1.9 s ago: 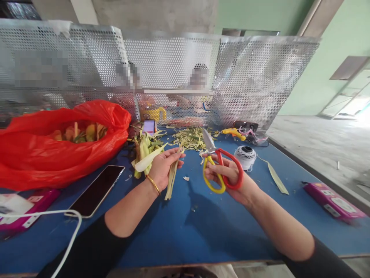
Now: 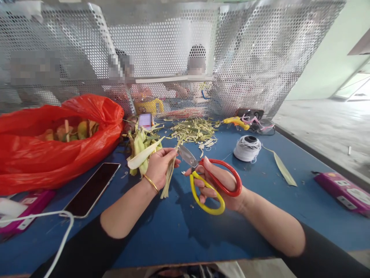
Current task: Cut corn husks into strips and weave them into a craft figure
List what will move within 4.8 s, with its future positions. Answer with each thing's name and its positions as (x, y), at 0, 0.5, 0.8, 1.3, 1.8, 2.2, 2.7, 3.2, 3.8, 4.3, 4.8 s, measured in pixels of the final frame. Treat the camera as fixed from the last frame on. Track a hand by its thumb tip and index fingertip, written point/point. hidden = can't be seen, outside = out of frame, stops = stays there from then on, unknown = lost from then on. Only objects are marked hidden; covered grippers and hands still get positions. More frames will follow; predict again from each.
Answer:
tied bundle of corn husk strips: (171, 168) (171, 169) (177, 171) (188, 191) (201, 177) (197, 176) (186, 169) (188, 168) (189, 170) (185, 166) (185, 165)
left hand: (181, 149)/(175, 151) (177, 151)/(176, 150) (179, 154)/(181, 150) (193, 165)/(194, 166) (205, 185)/(211, 184) (205, 174)/(210, 184) (186, 160)/(193, 162) (188, 160)/(197, 164) (197, 167)/(200, 166) (191, 161)/(195, 163) (189, 160)/(194, 160)
right hand: (200, 154)/(186, 173) (194, 168)/(201, 171) (208, 172)/(211, 171) (194, 176)/(189, 178) (196, 165)/(200, 167) (198, 163)/(200, 162) (190, 177)/(199, 183) (196, 163)/(206, 173) (194, 180)/(192, 180) (198, 169)/(206, 180) (202, 166)/(200, 171)

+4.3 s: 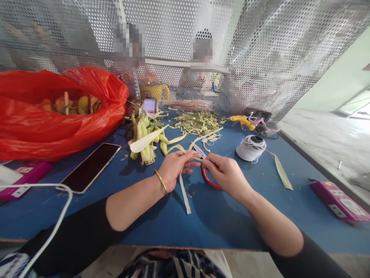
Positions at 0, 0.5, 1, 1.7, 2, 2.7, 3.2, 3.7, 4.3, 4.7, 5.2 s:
tied bundle of corn husk strips: (188, 157) (188, 155) (201, 169) (185, 158) (189, 162) (193, 160) (189, 154) (195, 160) (200, 167) (195, 164) (196, 163)
left hand: (195, 152)/(199, 155) (193, 151)/(199, 152) (214, 179)/(214, 184) (187, 150)/(197, 153) (192, 153)/(203, 157) (193, 151)/(206, 156) (186, 145)/(198, 148) (201, 150)/(204, 162) (207, 164)/(208, 176) (197, 157)/(202, 165) (200, 162)/(204, 168)
right hand: (202, 161)/(208, 173) (206, 159)/(203, 164) (199, 165)/(205, 173) (191, 184)/(195, 188) (187, 181)/(180, 179) (204, 153)/(205, 162) (197, 164)/(203, 169) (208, 161)/(200, 159) (204, 158)/(205, 158) (206, 170)/(202, 171) (218, 148)/(215, 152)

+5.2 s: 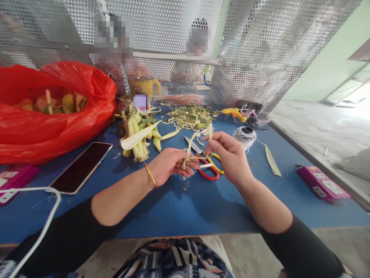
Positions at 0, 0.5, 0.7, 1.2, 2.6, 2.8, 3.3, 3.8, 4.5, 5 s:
tied bundle of corn husk strips: (188, 156) (190, 156) (191, 156) (191, 160) (194, 159) (194, 158) (190, 150) (188, 148) (176, 148) (177, 151)
left hand: (192, 155)/(197, 161) (189, 155)/(198, 159) (191, 156)/(198, 159) (199, 160)/(200, 165) (197, 162)/(204, 167) (200, 166)/(203, 171) (200, 153)/(202, 160) (193, 153)/(199, 154) (183, 139)/(185, 137) (183, 140)/(187, 141)
right hand: (209, 140)/(206, 144) (202, 149)/(199, 154) (202, 149)/(198, 155) (198, 154)/(187, 153) (197, 125)/(198, 131) (196, 127)/(198, 132) (198, 135)/(193, 132) (196, 140)/(194, 148) (179, 157)/(181, 166) (184, 177)/(179, 182)

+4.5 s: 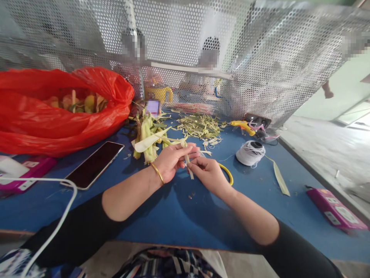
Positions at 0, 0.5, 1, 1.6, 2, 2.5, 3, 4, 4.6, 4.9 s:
tied bundle of corn husk strips: (186, 156) (187, 159) (185, 160) (186, 157) (197, 159) (200, 164) (201, 171) (199, 167) (195, 154) (193, 156)
left hand: (193, 148)/(195, 146) (193, 148)/(197, 150) (195, 149)/(197, 151) (193, 150)/(197, 152) (202, 155)/(204, 162) (206, 164)/(206, 170) (206, 169)/(211, 177) (204, 164)/(205, 171) (191, 151)/(196, 151) (192, 152)/(198, 151)
right hand: (188, 165)/(189, 174) (192, 185)/(188, 190) (193, 168)/(202, 178) (202, 159)/(202, 164) (202, 148)/(201, 159) (197, 152)/(204, 162) (196, 158)/(198, 163) (204, 159)/(206, 164) (201, 160)/(190, 159) (195, 164)/(192, 166)

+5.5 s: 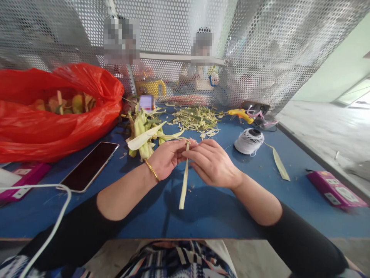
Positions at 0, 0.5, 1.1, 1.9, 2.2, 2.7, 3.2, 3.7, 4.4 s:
tied bundle of corn husk strips: (188, 148) (186, 149) (187, 149) (196, 157) (196, 164) (198, 169) (197, 158) (190, 149) (189, 147)
left hand: (186, 141)/(194, 143) (189, 142)/(194, 142) (197, 145)/(192, 151) (199, 159)/(202, 163) (208, 169)/(202, 174) (210, 176)/(209, 179) (196, 155)/(202, 160) (194, 146)/(196, 143) (193, 145)/(195, 142)
right hand: (193, 162)/(184, 161) (194, 153)/(196, 156) (193, 155)/(200, 163) (195, 146)/(201, 152) (191, 152)/(192, 155) (192, 152)/(195, 156) (201, 155)/(198, 157) (188, 154)/(194, 163) (198, 148)/(198, 159)

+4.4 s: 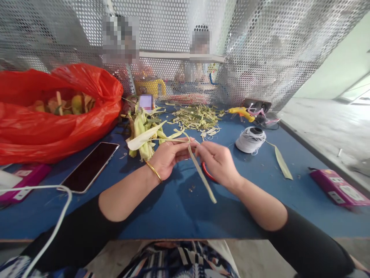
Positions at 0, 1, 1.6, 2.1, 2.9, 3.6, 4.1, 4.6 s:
tied bundle of corn husk strips: (190, 147) (189, 149) (194, 157) (196, 159) (195, 148) (200, 146) (199, 145) (197, 148)
left hand: (193, 144)/(196, 141) (191, 141)/(194, 143) (207, 157)/(202, 158) (202, 161)/(201, 165) (197, 161)/(204, 142) (192, 153)/(204, 141) (196, 148)/(204, 141) (204, 149)/(205, 146)
right hand: (199, 148)/(199, 159) (194, 154)/(200, 163) (195, 143)/(198, 150) (193, 143)/(202, 153) (196, 147)/(199, 147) (200, 147)/(205, 146) (201, 145)/(204, 147) (196, 149)/(199, 151)

